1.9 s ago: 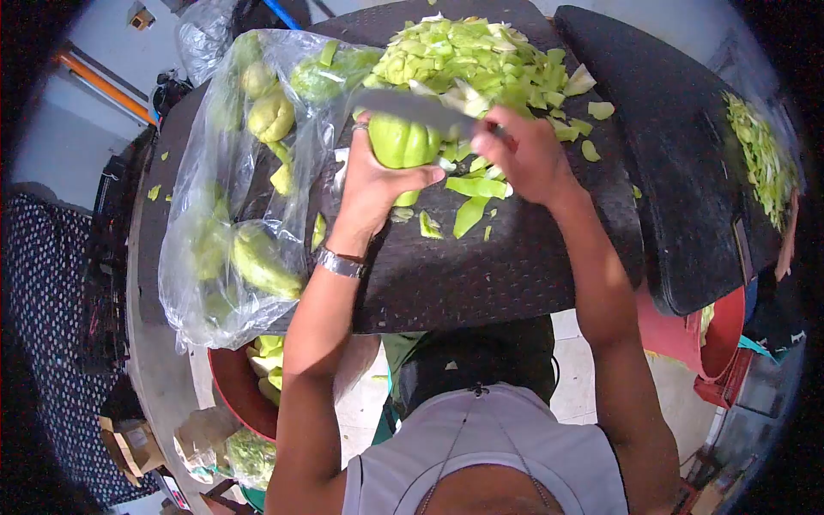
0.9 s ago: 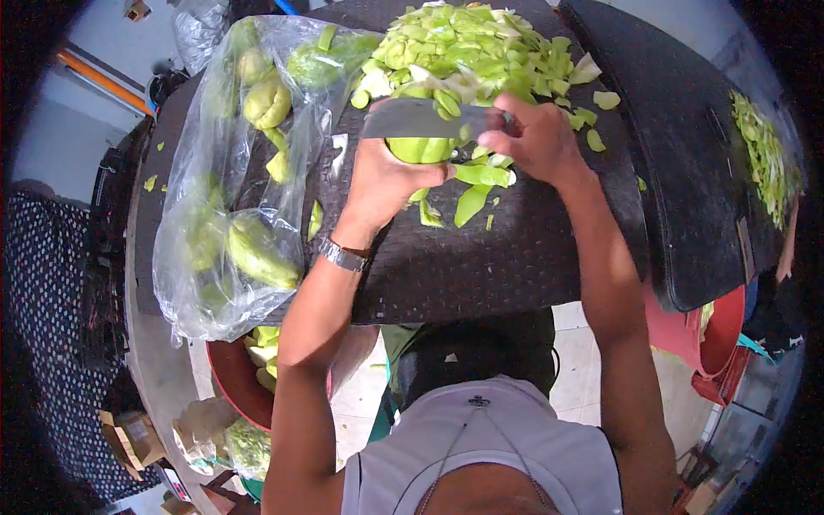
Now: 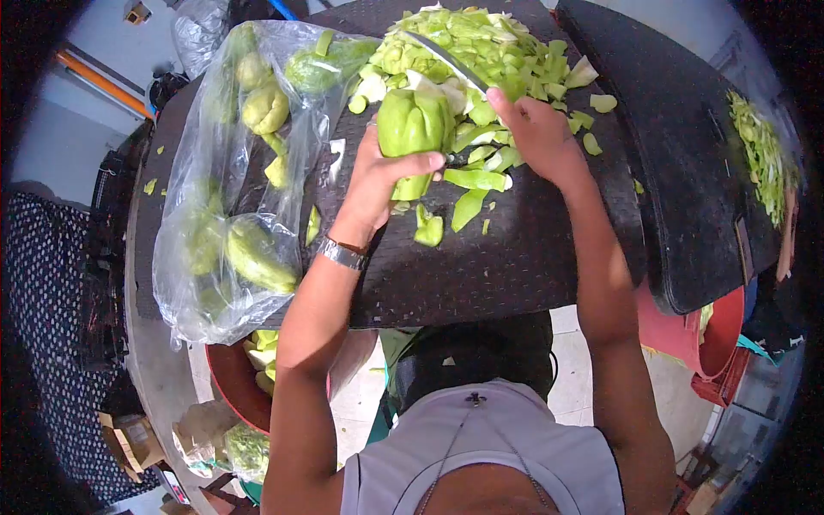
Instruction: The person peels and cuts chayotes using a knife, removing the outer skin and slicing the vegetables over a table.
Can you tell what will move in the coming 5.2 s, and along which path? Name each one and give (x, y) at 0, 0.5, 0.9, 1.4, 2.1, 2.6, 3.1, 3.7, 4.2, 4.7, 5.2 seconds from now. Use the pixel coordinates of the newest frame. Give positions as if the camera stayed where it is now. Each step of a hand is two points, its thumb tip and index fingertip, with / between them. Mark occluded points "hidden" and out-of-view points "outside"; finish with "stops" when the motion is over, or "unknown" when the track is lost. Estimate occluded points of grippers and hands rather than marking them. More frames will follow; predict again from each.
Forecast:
green chayote: (413, 136) (375, 131) (370, 141) (371, 138) (381, 146) (389, 154) (403, 156) (403, 156) (397, 158) (386, 152) (372, 138)
large knife with red handle: (463, 71) (391, 170) (374, 198) (384, 189) (397, 155) (422, 124) (460, 102) (399, 149) (429, 129) (480, 84) (427, 118)
left hand: (437, 155)/(422, 116) (335, 105)/(381, 100) (328, 106)/(375, 104) (330, 107)/(376, 100) (336, 105)/(383, 100) (352, 114)/(394, 105) (364, 111)/(409, 109) (359, 120)/(394, 112) (360, 120)/(393, 110) (335, 113)/(387, 100) (295, 122)/(356, 90)
right hand: (487, 101)/(511, 129) (425, 205)/(451, 160) (404, 227)/(432, 173) (417, 212)/(453, 172) (439, 176)/(468, 146) (453, 151)/(487, 140) (479, 101)/(465, 163) (428, 178)/(471, 162) (455, 147)/(491, 141) (501, 103)/(526, 110) (423, 166)/(429, 193)

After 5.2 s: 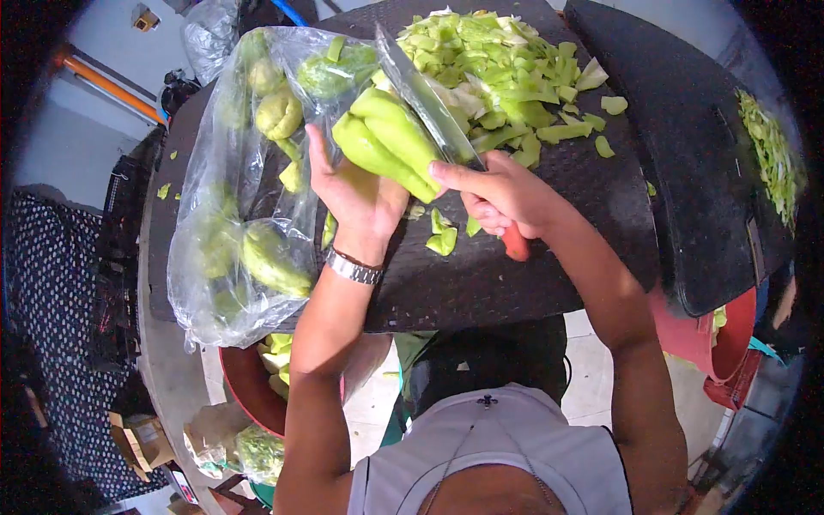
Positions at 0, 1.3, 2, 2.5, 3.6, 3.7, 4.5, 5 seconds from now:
green chayote: (386, 143) (400, 145) (410, 144) (409, 160) (398, 137) (399, 137) (396, 142) (405, 140)
large knife with red handle: (440, 124) (423, 134) (419, 157) (447, 112) (398, 181) (400, 182) (435, 158) (415, 162)
left hand: (310, 128)/(370, 96) (353, 120)/(400, 106) (355, 127)/(390, 114) (363, 127)/(419, 117) (353, 121)/(408, 106) (354, 118)/(409, 104) (359, 122)/(411, 114) (357, 112)/(414, 109)
right hand: (438, 171)/(443, 198) (452, 172)/(487, 158) (449, 185)/(488, 165) (471, 144)/(507, 137) (437, 206)/(459, 168) (437, 207)/(459, 168) (461, 185)/(492, 155) (449, 183)/(485, 159)

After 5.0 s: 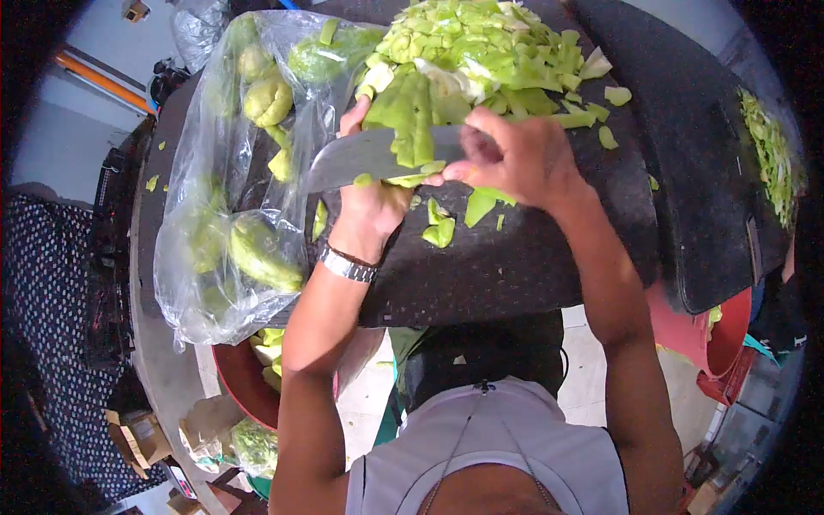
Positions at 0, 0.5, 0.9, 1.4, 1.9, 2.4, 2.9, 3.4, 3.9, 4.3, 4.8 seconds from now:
green chayote: (402, 126) (406, 128) (419, 130) (404, 129) (398, 126) (399, 126) (397, 139) (395, 133) (412, 144) (403, 142) (409, 124)
large knife with red handle: (412, 149) (427, 126) (446, 78) (403, 137) (393, 176) (404, 166) (430, 127) (424, 119) (426, 124) (438, 104) (501, 79)
left hand: (349, 96)/(411, 93) (353, 103)/(407, 96) (375, 102)/(434, 101) (352, 103)/(416, 94) (345, 107)/(413, 97) (354, 105)/(414, 100) (347, 112)/(408, 102) (343, 108)/(407, 101) (360, 117)/(428, 110) (359, 110)/(425, 108) (355, 102)/(413, 94)
right hand: (448, 172)/(486, 147) (464, 154)/(495, 140) (472, 108)/(488, 120) (449, 166)/(478, 148) (431, 209)/(462, 156) (450, 185)/(477, 153) (461, 158)/(497, 137) (467, 143)/(488, 136) (472, 150)/(495, 134) (473, 134)/(504, 128) (534, 72)/(491, 133)

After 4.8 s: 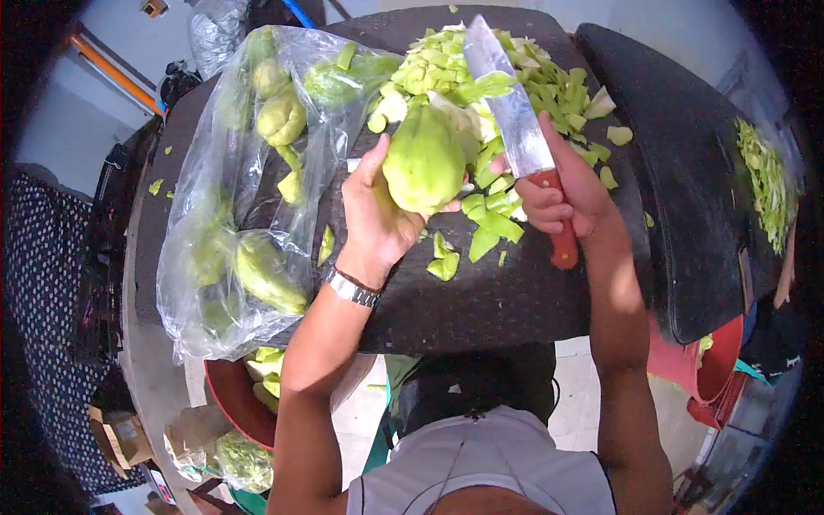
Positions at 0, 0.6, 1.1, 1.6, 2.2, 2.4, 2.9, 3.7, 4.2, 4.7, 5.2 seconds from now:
green chayote: (424, 160) (405, 157) (412, 162) (373, 154) (362, 154) (383, 156) (404, 159) (411, 164) (416, 165) (412, 159) (423, 168)
large knife with red handle: (515, 122) (501, 101) (504, 116) (495, 121) (487, 129) (487, 116) (412, 215) (407, 219) (412, 219) (438, 191) (434, 185)
left hand: (374, 134)/(429, 129) (362, 130)/(414, 125) (369, 135)/(432, 128) (333, 126)/(380, 120) (327, 127)/(368, 122) (347, 126)/(399, 125) (360, 132)/(413, 128) (380, 137)/(417, 131) (384, 141)/(426, 135) (376, 140)/(424, 127) (377, 143)/(428, 136)
right hand: (546, 117)/(502, 175) (525, 141)/(555, 126) (517, 147)/(553, 120) (509, 152)/(546, 126) (505, 157)/(541, 130) (509, 153)/(524, 155) (441, 254)/(485, 205) (442, 257)/(479, 204) (446, 247)/(487, 202) (469, 225)/(514, 189) (472, 212)/(507, 184)

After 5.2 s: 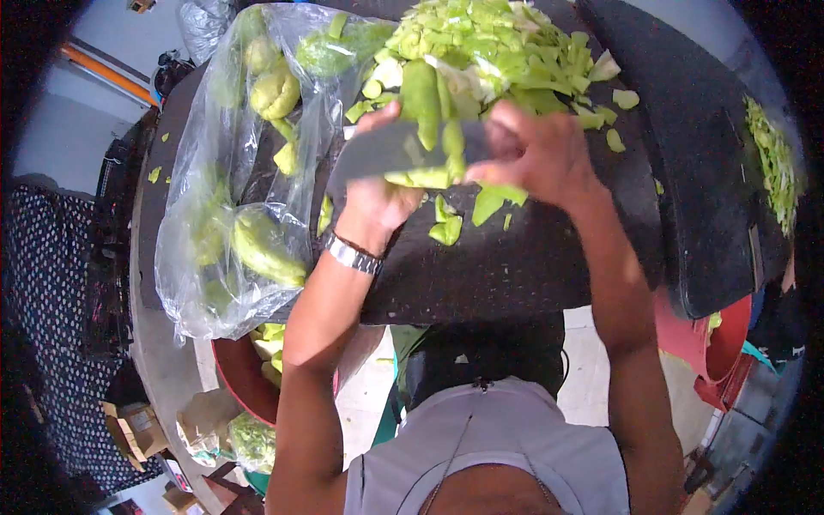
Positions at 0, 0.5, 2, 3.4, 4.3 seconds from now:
green chayote: (420, 129) (422, 124) (434, 128) (438, 124) (441, 139)
large knife with red handle: (431, 145) (495, 89) (432, 203) (416, 186) (436, 154)
left hand: (370, 105)/(424, 96) (392, 107)/(433, 98) (401, 188)/(431, 67) (437, 149)/(425, 65) (428, 185)/(426, 77)
right hand: (473, 172)/(508, 142) (523, 84)/(498, 160) (487, 204)/(493, 205) (464, 218)/(498, 169) (478, 176)/(507, 140)

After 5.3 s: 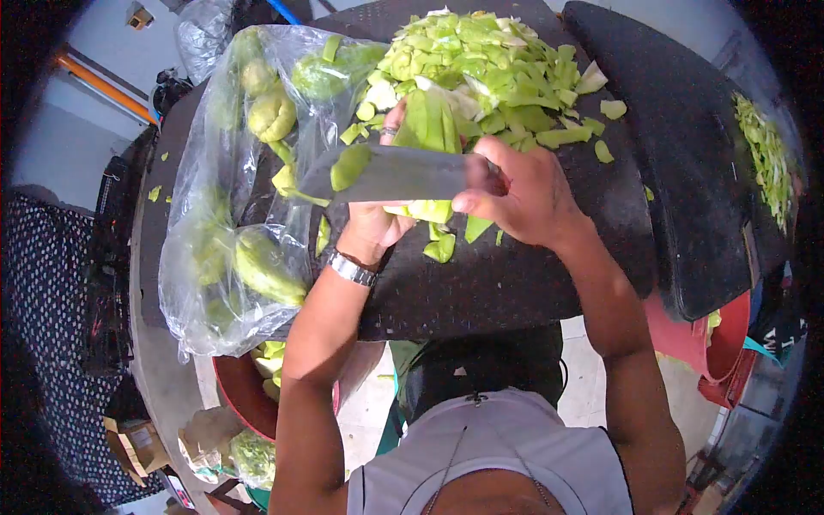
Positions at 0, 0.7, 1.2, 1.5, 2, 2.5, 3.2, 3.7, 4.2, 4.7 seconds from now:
green chayote: (427, 154) (432, 161) (404, 145) (412, 142) (425, 153) (421, 150) (423, 175) (426, 159) (429, 176) (372, 139)
large knife with red handle: (412, 174) (468, 85) (417, 160) (412, 178) (417, 181) (409, 207) (462, 118) (414, 177) (469, 104) (470, 80)
left hand: (403, 194)/(415, 118) (414, 177)/(436, 101) (359, 134)/(398, 124) (361, 138)/(402, 126) (390, 134)/(424, 118) (390, 125)/(424, 119) (396, 136)/(420, 120) (381, 136)/(419, 134) (407, 148)/(437, 138) (324, 119)/(378, 99)
right hand: (456, 197)/(483, 173) (501, 110)/(516, 146) (460, 183)/(488, 162) (461, 197)/(485, 167) (464, 200)/(494, 170) (453, 224)/(489, 187) (495, 145)/(524, 131) (458, 203)/(489, 174) (498, 130)/(527, 131) (498, 113)/(501, 139)

